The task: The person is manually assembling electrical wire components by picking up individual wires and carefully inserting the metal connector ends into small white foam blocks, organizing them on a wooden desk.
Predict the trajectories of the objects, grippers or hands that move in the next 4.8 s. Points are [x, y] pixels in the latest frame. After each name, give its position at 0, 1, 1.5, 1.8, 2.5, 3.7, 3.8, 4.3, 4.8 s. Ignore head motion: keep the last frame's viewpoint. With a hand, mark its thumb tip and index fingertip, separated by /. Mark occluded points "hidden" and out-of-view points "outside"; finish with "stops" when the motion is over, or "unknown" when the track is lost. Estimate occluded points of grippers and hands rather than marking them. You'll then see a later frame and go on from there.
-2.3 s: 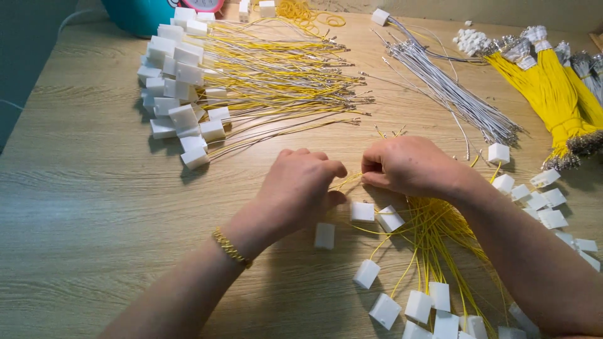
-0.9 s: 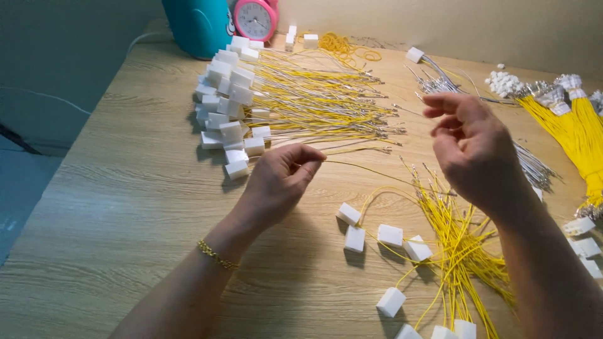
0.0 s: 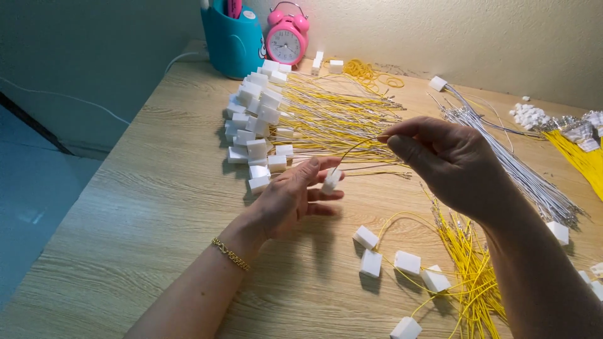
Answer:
white block with yellow wire: [331, 181] [318, 164] [316, 171] [313, 171] [317, 177] stops
gray wire with metal ends: hidden hidden hidden hidden [474, 153] [486, 145] [483, 138] [534, 112] [435, 156]
left hand: [318, 159]/[341, 161] [319, 168]/[329, 157] [306, 153]/[325, 175] [305, 156]/[313, 160] [312, 175]/[320, 166] [314, 173]/[323, 166] [315, 172]/[323, 164] [313, 175]/[321, 166] [313, 177]/[322, 163]
right hand: [392, 146]/[385, 138] [409, 145]/[404, 140] [410, 160]/[411, 174] [405, 166]/[398, 165] [456, 144]/[463, 145] [448, 115]/[454, 127] [447, 110]/[451, 117] [517, 73]/[513, 74] [384, 140]/[382, 140]

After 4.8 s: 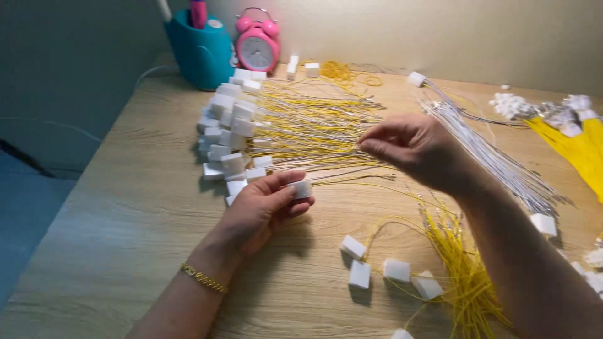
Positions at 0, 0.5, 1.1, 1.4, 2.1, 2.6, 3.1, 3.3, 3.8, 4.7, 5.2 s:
gray wire with metal ends: [415, 160] [376, 175] [378, 176] [375, 175] [371, 178] [369, 178] [369, 178] [369, 179] [367, 177] stops
right hand: [362, 147]/[359, 146] [323, 177]/[324, 180] [321, 180]/[321, 180] [318, 181]/[318, 182] [320, 176]/[318, 179] [315, 180]/[320, 184] [316, 180]/[320, 183] [314, 181]/[320, 185] [314, 179]/[319, 184] [311, 178]/[314, 182] [313, 180]/[314, 181]

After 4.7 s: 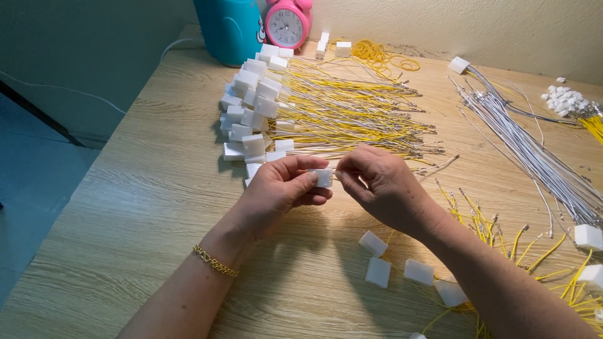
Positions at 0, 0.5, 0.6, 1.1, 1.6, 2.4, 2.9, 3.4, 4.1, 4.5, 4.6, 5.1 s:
white block with yellow wire: [322, 178] [321, 176] [322, 177] [320, 175] [322, 179] [321, 178] [287, 148] [255, 125] [266, 129] stops
white block with yellow wire: [418, 272] [418, 272] [418, 272] [418, 272] [418, 272] [418, 272] [418, 272] [418, 272] [418, 272] [418, 272] [418, 272] [429, 266]
gray wire with metal ends: [398, 173] [396, 172] [395, 172] [394, 171] [393, 173] [394, 174] [358, 147] [337, 130] hidden hidden hidden hidden
left hand: [315, 175]/[326, 163] [313, 173]/[325, 163] [314, 175]/[326, 163] [313, 172]/[324, 161] [315, 174]/[327, 163] [314, 174]/[326, 161] [283, 148]/[294, 133] [251, 122]/[258, 114] [323, 183]/[331, 166] [383, 305]/[400, 236] [380, 290]/[398, 234] [367, 236]/[380, 229]
right hand: [337, 170]/[339, 175] [338, 172]/[340, 174] [338, 173]/[340, 176] [338, 169]/[336, 168] [338, 173]/[337, 173] [338, 172]/[337, 176] [398, 154]/[388, 159] [399, 132]/[396, 139] [424, 213]/[423, 210] [401, 258]/[411, 252] [406, 291]/[411, 272] [400, 266]/[413, 262]

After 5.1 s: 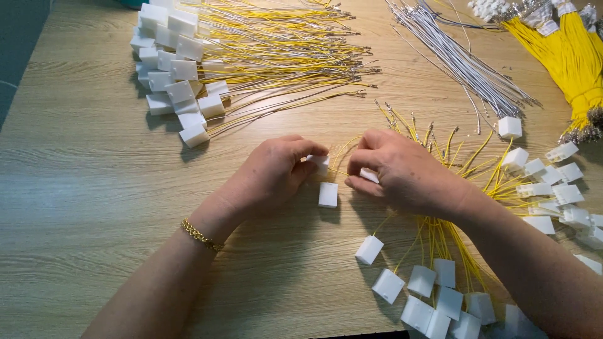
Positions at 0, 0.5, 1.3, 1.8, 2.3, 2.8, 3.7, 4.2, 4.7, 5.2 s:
white block with yellow wire: [318, 163] [328, 195] [286, 148] [288, 137] [307, 163] [299, 172] stops
white block with yellow wire: [328, 195] [349, 204] [395, 239] stops
white block with yellow wire: [369, 175] [384, 171] [384, 171] [384, 171] [384, 171] [384, 141] [385, 70] [244, 109] [274, 110] [277, 124]
left hand: [313, 164]/[325, 154] [353, 235]/[346, 160] [298, 164]/[300, 134] [300, 152]/[303, 124] [310, 174]/[321, 153] [357, 152]/[364, 145] [350, 80]/[364, 59] [252, 119]/[257, 96] [267, 113]/[272, 97] [272, 138]/[273, 121]
right hand: [347, 184]/[358, 178] [385, 205]/[388, 203] [429, 179]/[437, 162] [434, 208]/[414, 176] [449, 178]/[427, 161] [472, 139]/[475, 134] [490, 60]/[485, 58] [418, 103]/[409, 96] [448, 112]/[440, 100] [454, 54]/[451, 51]

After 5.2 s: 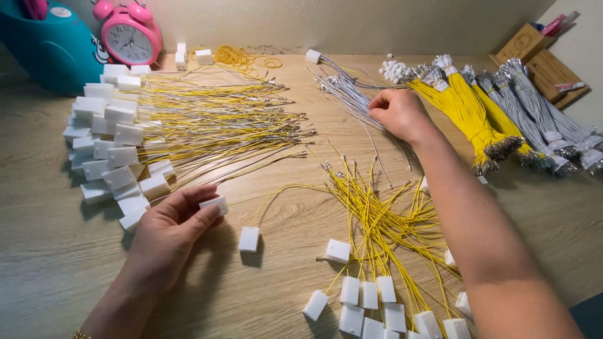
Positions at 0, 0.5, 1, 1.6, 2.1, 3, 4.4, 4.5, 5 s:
gray wire with metal ends: hidden [375, 126] [373, 115] [335, 134] [308, 166] [279, 164] [278, 165] [278, 165] [272, 166]
left hand: [218, 209]/[219, 191] [213, 210]/[219, 193] [210, 203]/[217, 187] [214, 208]/[219, 185] [194, 190]/[207, 182] [204, 198]/[214, 181] stops
right hand: [371, 113]/[369, 110] [337, 106]/[343, 109] [347, 76]/[343, 73] [300, 123]/[304, 119] [271, 189]/[276, 190] [236, 176]/[241, 178] [230, 188]/[234, 190] [233, 188]/[236, 189] [226, 189]/[236, 192]

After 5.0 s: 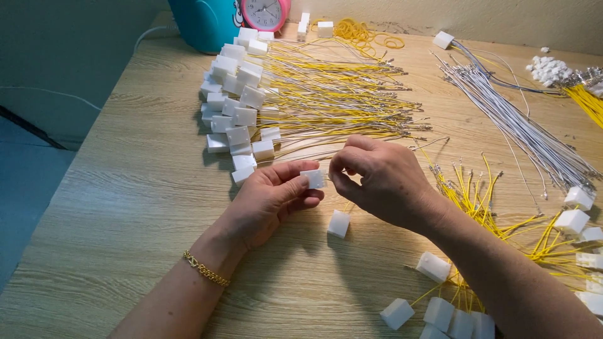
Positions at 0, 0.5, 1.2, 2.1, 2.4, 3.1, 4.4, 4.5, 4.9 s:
white block with yellow wire: [338, 223] [338, 223] [338, 223] [338, 223] [338, 223] [338, 223] hidden hidden [313, 229]
white block with yellow wire: [312, 179] [313, 178] [313, 177] [286, 146] [246, 94] [240, 59] [246, 62] stops
gray wire with metal ends: [386, 160] [386, 160] [388, 163] [363, 146] [349, 102] [330, 83] hidden hidden hidden
left hand: [305, 177]/[316, 164] [306, 177]/[316, 162] [307, 175]/[317, 160] [282, 147]/[285, 129] [247, 91]/[245, 76] [237, 57]/[238, 53] [338, 218]/[342, 199] [335, 214]/[339, 190] [317, 232]/[333, 208]
right hand: [332, 172]/[342, 177] [335, 172]/[340, 175] [335, 170]/[340, 172] [408, 151]/[398, 159] [437, 117]/[424, 121] [402, 109]/[395, 97] [484, 250]/[482, 245] [486, 256]/[484, 251] [489, 278]/[488, 270]

